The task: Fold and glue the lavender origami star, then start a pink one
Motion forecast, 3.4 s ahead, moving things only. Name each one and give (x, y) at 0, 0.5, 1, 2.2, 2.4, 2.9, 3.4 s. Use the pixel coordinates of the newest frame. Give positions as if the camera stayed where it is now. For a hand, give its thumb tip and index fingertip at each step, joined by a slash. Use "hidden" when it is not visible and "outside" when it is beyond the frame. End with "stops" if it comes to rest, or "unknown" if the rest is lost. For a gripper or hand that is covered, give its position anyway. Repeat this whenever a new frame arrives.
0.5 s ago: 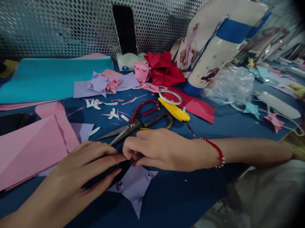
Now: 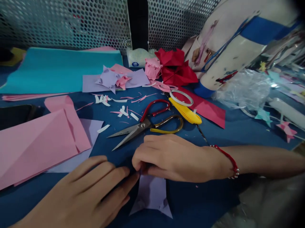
right hand: (142, 169)/(139, 172) (139, 169)/(137, 175) (142, 175)/(140, 179) (153, 171)/(150, 176) (152, 172)/(149, 175) (149, 169)/(151, 172) (149, 169)/(152, 173)

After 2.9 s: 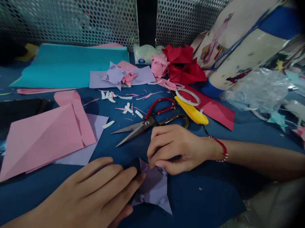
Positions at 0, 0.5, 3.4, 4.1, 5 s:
lavender origami star: (154, 187) (153, 187) (150, 190) (146, 192) (147, 190)
right hand: (152, 167)/(154, 171) (152, 168)/(154, 171) (151, 167)/(155, 173) (149, 163)/(152, 173) (157, 183)/(148, 170)

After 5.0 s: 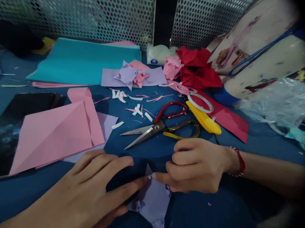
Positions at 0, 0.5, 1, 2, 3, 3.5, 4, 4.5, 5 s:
pink paper sheets: (56, 136) (56, 136) (56, 136) (56, 136) (56, 136) (56, 136) (69, 138) (81, 145) (76, 144)
right hand: (165, 193)/(155, 176) (164, 187)/(154, 174) (165, 191)/(155, 176) (161, 183)/(156, 177) (164, 186)/(156, 178) (101, 173)/(103, 160) (79, 145)/(65, 130) (31, 150)/(37, 139) outside/(9, 107)

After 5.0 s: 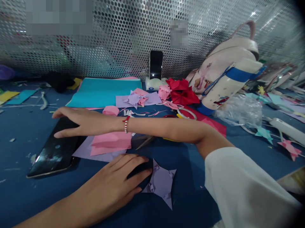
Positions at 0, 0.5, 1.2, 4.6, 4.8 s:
left hand: (136, 180)/(151, 173) (138, 183)/(150, 175) (138, 182)/(150, 174) (129, 179)/(135, 175) (147, 172)/(154, 173)
right hand: (52, 137)/(60, 125) (46, 149)/(43, 109) (43, 159)/(40, 111) (165, 162)/(165, 162) (165, 168)/(161, 166)

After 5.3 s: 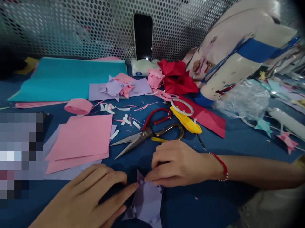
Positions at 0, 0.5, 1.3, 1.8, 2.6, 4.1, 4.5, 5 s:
left hand: (120, 194)/(138, 187) (115, 193)/(137, 188) (112, 192)/(136, 186) (116, 192)/(136, 187) (118, 200)/(136, 188) (125, 204)/(135, 188) (120, 203)/(133, 190) (120, 202)/(135, 187)
right hand: (151, 188)/(147, 180) (150, 190)/(146, 181) (153, 187)/(145, 179) (151, 188)/(145, 180) (148, 191)/(148, 181) (141, 198)/(151, 184) (143, 198)/(150, 184) (142, 205)/(151, 184)

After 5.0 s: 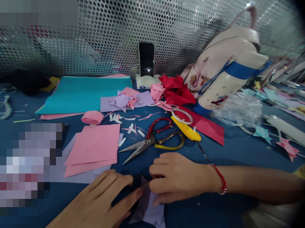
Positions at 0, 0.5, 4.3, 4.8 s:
lavender origami star: (150, 206) (151, 205) (148, 207) (148, 200)
left hand: (130, 203)/(141, 191) (130, 204)/(142, 192) (122, 210)/(130, 207) (124, 205)/(134, 199)
right hand: (149, 208)/(155, 189) (151, 198)/(153, 187) (160, 216)/(157, 195) (158, 206)/(158, 191)

